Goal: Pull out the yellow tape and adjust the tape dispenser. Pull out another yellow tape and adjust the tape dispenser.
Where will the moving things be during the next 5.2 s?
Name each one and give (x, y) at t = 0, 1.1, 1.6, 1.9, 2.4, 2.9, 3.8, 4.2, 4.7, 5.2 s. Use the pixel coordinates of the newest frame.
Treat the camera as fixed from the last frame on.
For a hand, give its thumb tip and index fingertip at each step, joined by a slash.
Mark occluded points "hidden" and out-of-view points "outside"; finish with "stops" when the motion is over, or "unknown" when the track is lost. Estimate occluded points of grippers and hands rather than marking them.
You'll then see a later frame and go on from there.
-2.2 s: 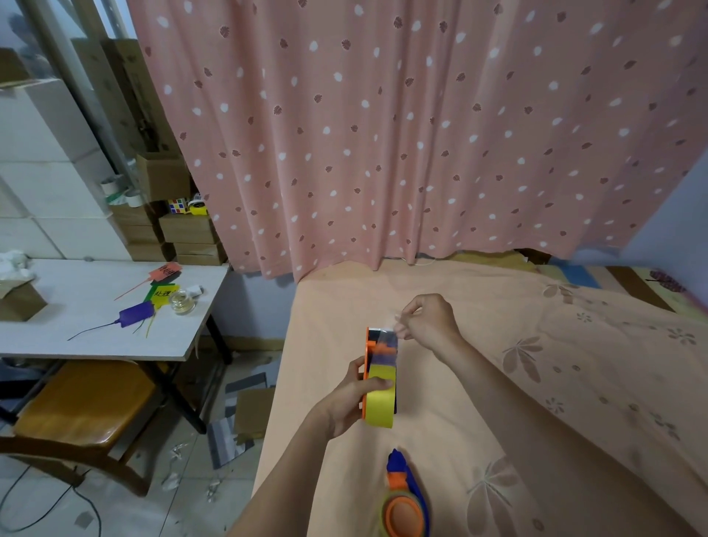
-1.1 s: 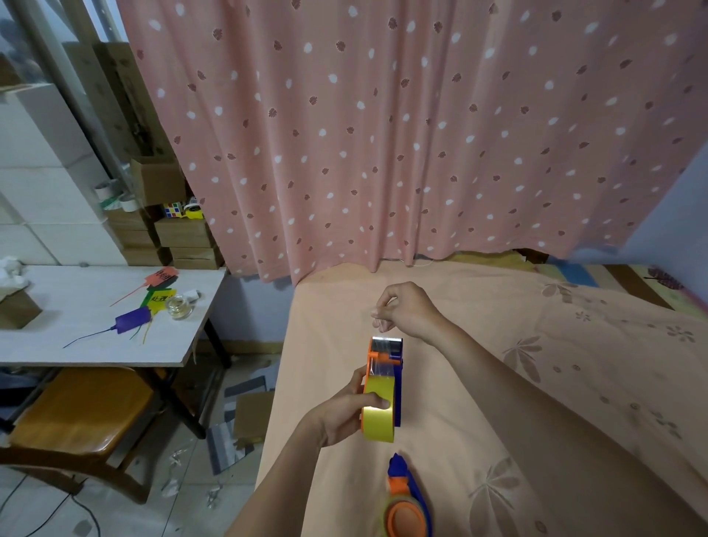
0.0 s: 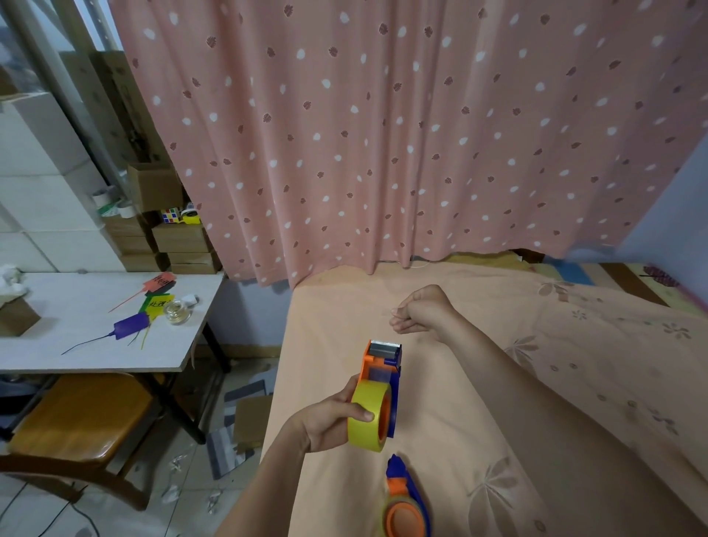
orange and blue dispenser with yellow tape: (375, 397) (359, 391) (355, 387) (352, 368) (362, 356) (356, 358) (325, 455) (317, 481) (318, 484) (316, 491)
left hand: (375, 422)/(383, 382) (348, 410)/(365, 387) (340, 406)/(361, 380) (337, 380)/(362, 359) (354, 359)/(369, 348) (357, 361)/(366, 351) (336, 458)/(340, 455) (330, 483)/(330, 491) (330, 495)/(330, 498) (329, 506)/(330, 504)
right hand: (396, 314)/(396, 315) (400, 324)/(391, 321) (395, 313)/(386, 321) (387, 320)/(384, 321) (378, 346)/(376, 344) (372, 354)/(358, 351) (338, 460)/(331, 456) (326, 492)/(326, 492) (346, 491)/(329, 506) (329, 508)/(332, 495)

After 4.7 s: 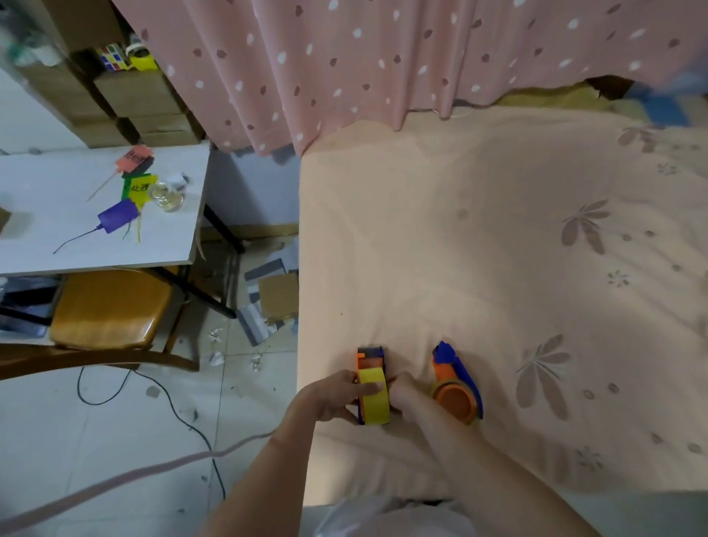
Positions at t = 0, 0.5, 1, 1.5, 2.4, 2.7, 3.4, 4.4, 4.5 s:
orange and blue dispenser with yellow tape: (373, 386) (372, 396) (378, 424) (408, 440) stops
orange and blue dispenser with yellow tape: (455, 386) (455, 386) (452, 389) (451, 386) (459, 298) (471, 295) (473, 297) (469, 276) (467, 275)
left hand: (381, 386)/(378, 385) (380, 395)/(379, 389) (378, 397)/(378, 394) (370, 355)/(351, 348) (482, 322)/(455, 290) (494, 322)/(465, 271) (496, 299)/(473, 281) (489, 313)/(463, 260) (486, 316)/(462, 260)
right hand: (393, 376)/(376, 388) (377, 392)/(378, 378) (465, 365)/(469, 362) (474, 403)/(477, 388) (493, 278)/(483, 283) (470, 284)/(472, 287) (469, 282)/(479, 286) (484, 201)/(488, 210) (481, 199)/(487, 208)

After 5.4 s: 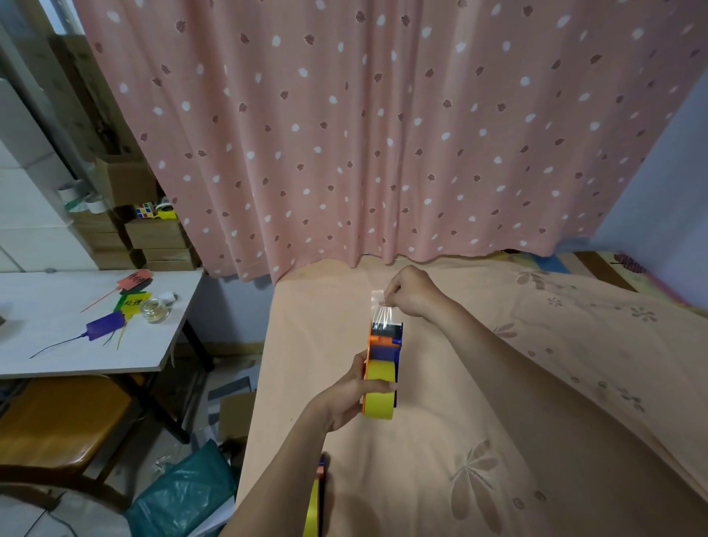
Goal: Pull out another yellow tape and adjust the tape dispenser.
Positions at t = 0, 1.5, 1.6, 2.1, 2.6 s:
orange and blue dispenser with yellow tape: (382, 371) (372, 376) (369, 374) (362, 349) (359, 339)
left hand: (398, 390)/(386, 357) (373, 391)/(383, 376) (367, 384)/(379, 374) (352, 343)/(372, 343) (343, 325)/(371, 332)
right hand: (381, 303)/(385, 302) (412, 329)/(402, 323) (408, 333)/(396, 328) (395, 323)/(381, 323) (390, 320)/(383, 322)

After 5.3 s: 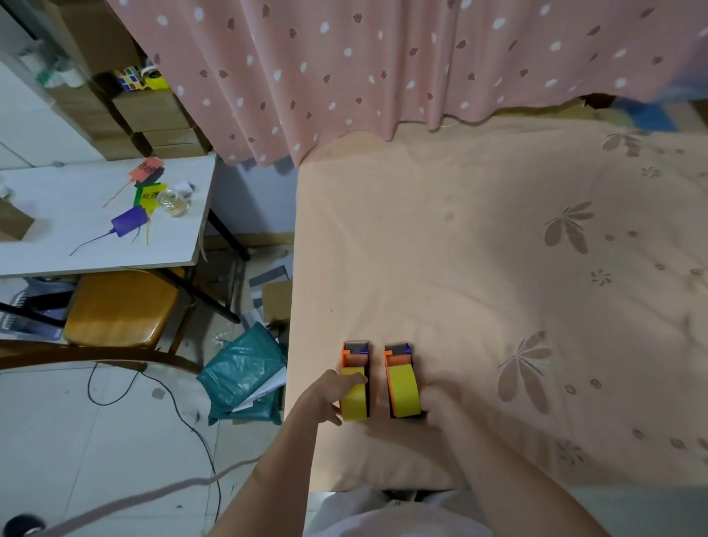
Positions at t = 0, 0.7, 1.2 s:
right hand: (407, 396)/(405, 398) (411, 401)/(412, 412) (426, 407)/(427, 410)

